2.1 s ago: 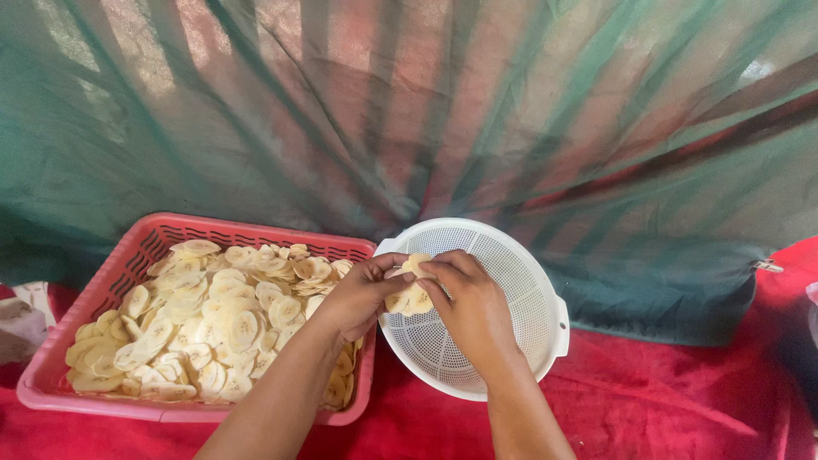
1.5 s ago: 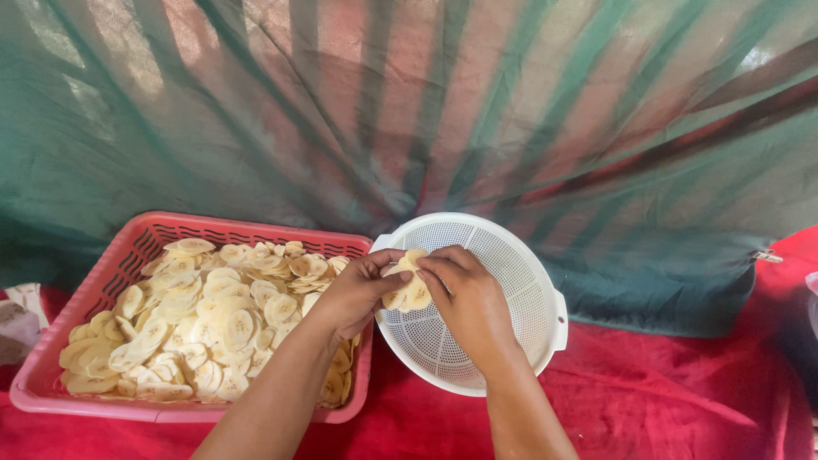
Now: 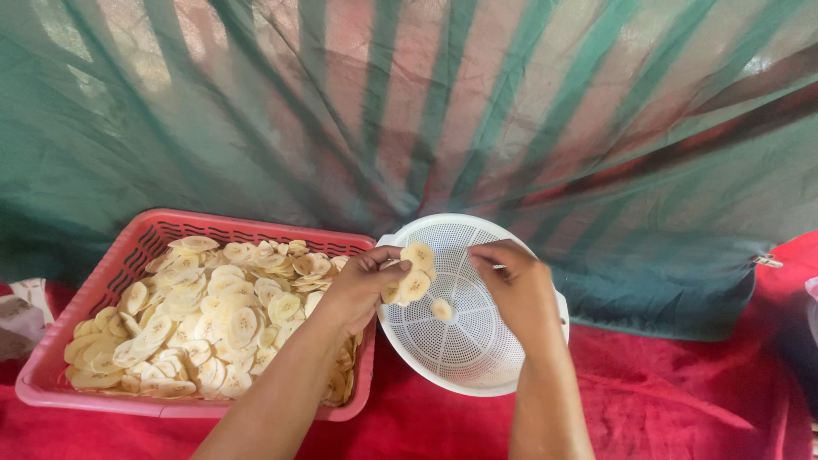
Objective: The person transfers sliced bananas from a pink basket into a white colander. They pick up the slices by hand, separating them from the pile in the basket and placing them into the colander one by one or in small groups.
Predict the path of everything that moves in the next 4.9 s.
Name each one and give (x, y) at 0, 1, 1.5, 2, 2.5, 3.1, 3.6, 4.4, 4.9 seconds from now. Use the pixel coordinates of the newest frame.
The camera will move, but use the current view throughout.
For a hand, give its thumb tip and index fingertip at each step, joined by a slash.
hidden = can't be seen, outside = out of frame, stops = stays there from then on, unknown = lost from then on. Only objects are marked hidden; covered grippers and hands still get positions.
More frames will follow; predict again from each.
bunch of banana slices: (412, 275) (408, 271) (408, 270) (410, 271) (412, 278) (413, 278) (420, 295) (417, 292) (418, 287)
left hand: (408, 266)/(416, 259) (404, 259)/(407, 254) (405, 261)/(408, 253) (404, 258)/(414, 252) (409, 264)/(422, 263) (411, 266)/(421, 263) (422, 279)/(431, 279) stops
right hand: (473, 260)/(471, 246) (477, 261)/(477, 249) (431, 275)/(428, 264) (461, 274)/(459, 257) (436, 279)/(432, 267) (484, 253)/(479, 239) (441, 276)/(437, 261) (467, 270)/(464, 262) (494, 270)/(493, 261)

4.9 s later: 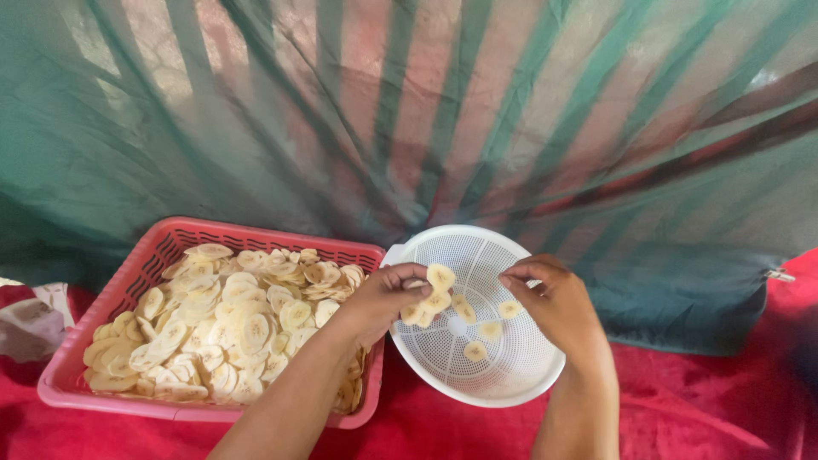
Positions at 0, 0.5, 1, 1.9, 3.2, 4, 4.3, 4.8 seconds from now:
left hand: (432, 289)/(442, 282) (414, 286)/(423, 267) (418, 296)/(426, 252) (423, 293)/(432, 256) (417, 286)/(429, 258) (423, 284)/(435, 271) (418, 291)/(427, 252) (421, 313)/(441, 255)
right hand: (505, 280)/(504, 271) (481, 280)/(473, 267) (446, 294)/(436, 282) (442, 294)/(434, 279) (472, 268)/(467, 252) (462, 279)/(455, 263) (481, 264)/(477, 248) (436, 303)/(443, 284)

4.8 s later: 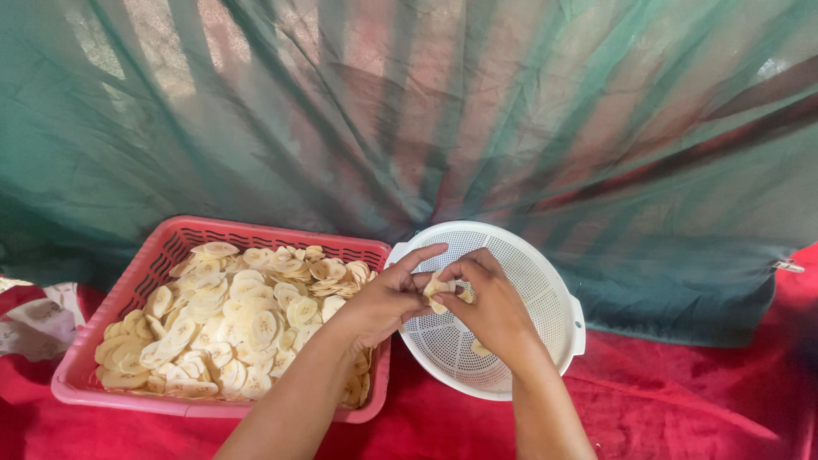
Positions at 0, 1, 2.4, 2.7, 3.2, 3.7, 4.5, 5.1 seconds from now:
bunch of banana slices: (437, 293) (423, 268) (421, 275) (428, 280) hidden hidden hidden hidden
bunch of banana slices: hidden hidden hidden hidden (304, 272) (292, 254) (351, 249) (425, 274)
left hand: (425, 310)/(445, 250) (421, 287)/(415, 228) (419, 285)/(414, 204) (426, 290)/(425, 217) (308, 276)/(316, 247) (291, 256)/(295, 245) (333, 237)/(343, 225) (418, 281)/(432, 253)
right hand: (440, 299)/(446, 280) (477, 264)/(478, 245) (441, 285)/(441, 255) (441, 288)/(435, 264) (463, 279)/(466, 252) (469, 269)/(469, 247) (426, 294)/(420, 271) (436, 280)/(431, 263)

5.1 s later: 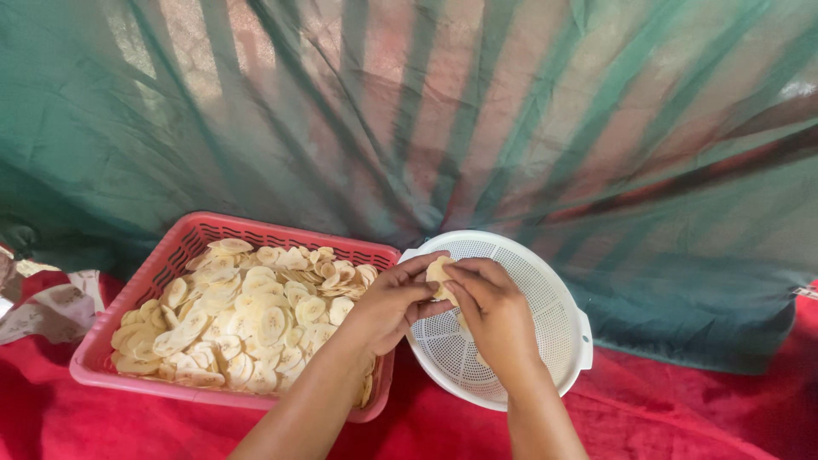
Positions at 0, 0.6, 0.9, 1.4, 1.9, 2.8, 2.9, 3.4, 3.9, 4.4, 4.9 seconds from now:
bunch of banana slices: (441, 277) (440, 287) (438, 289) (446, 294) (437, 292) (428, 280) (429, 281) (439, 295) (429, 290) (437, 299) (441, 302)
left hand: (433, 284)/(449, 257) (423, 297)/(440, 262) (431, 299)/(444, 264) (435, 291)/(448, 269) (429, 286)/(439, 269) (418, 279)/(428, 252) (418, 279)/(426, 253) (437, 290)/(447, 275) (421, 276)/(425, 277) (436, 286)/(443, 287) (435, 287)/(445, 287)
right hand: (452, 284)/(447, 267) (473, 280)/(468, 261) (441, 296)/(443, 272) (457, 277)/(452, 273) (451, 299)/(453, 273) (454, 292)/(445, 274) (463, 289)/(454, 269) (459, 294)/(449, 267) (471, 282)/(466, 256) (452, 294)/(445, 261) (452, 295)/(450, 267)

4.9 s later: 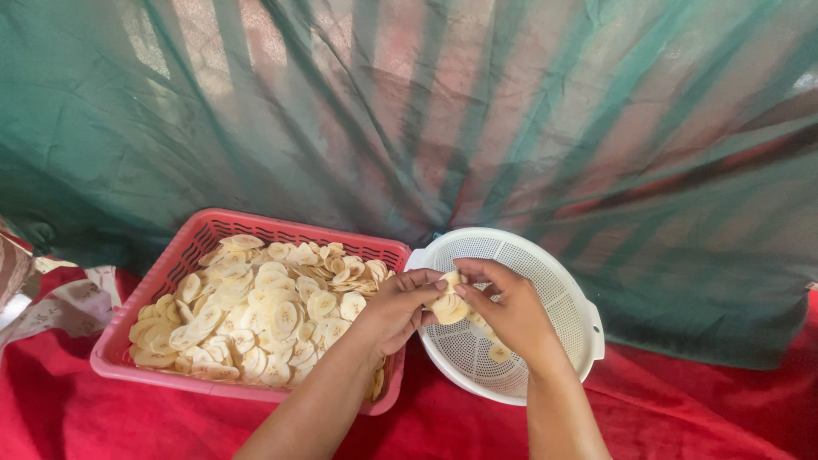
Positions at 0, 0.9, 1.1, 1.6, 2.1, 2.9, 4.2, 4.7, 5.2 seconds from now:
bunch of banana slices: (447, 298) (437, 292) (439, 298) (439, 289) (442, 288) (450, 292) (427, 269) (437, 282) (442, 283)
left hand: (442, 283)/(451, 283) (437, 278)/(439, 281) (443, 284)/(443, 288) (418, 277)/(439, 261) (431, 295)/(445, 259) (445, 297)/(440, 253) (429, 276)/(421, 244) (438, 278)/(440, 275) (438, 279)/(444, 277)
right hand: (459, 290)/(457, 263) (495, 268)/(507, 275) (487, 275)/(488, 256) (479, 277)/(481, 263) (448, 293)/(448, 280) (472, 283)/(472, 260) (485, 269)/(478, 254) (464, 290)/(455, 269) (471, 281)/(461, 260)

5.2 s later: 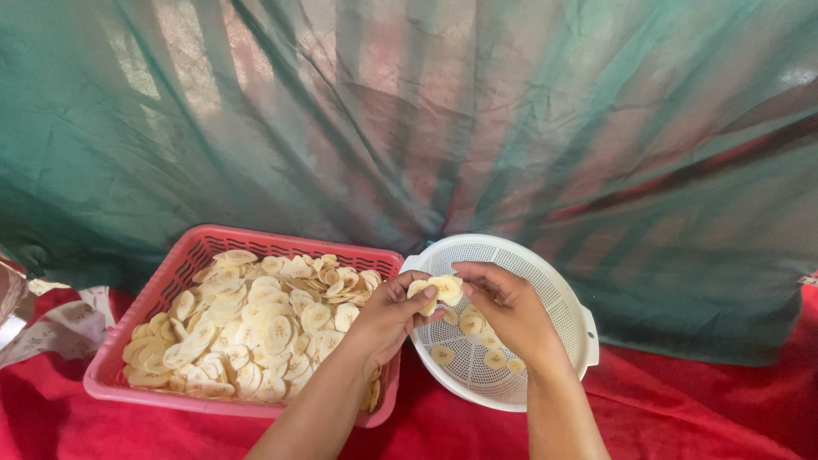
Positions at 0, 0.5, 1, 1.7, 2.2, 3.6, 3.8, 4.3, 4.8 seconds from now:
left hand: (432, 287)/(437, 285) (429, 284)/(432, 280) (439, 295)/(442, 288) (433, 304)/(434, 258) (435, 303)/(433, 256) (437, 288)/(439, 272) (441, 302)/(439, 279) (285, 303)/(270, 259) (290, 336)/(284, 290)
right hand: (464, 289)/(454, 268) (470, 284)/(462, 271) (457, 297)/(443, 275) (443, 305)/(440, 276) (439, 304)/(440, 274) (470, 289)/(465, 266) (455, 298)/(445, 280) (506, 262)/(499, 251) (503, 266)/(498, 253)

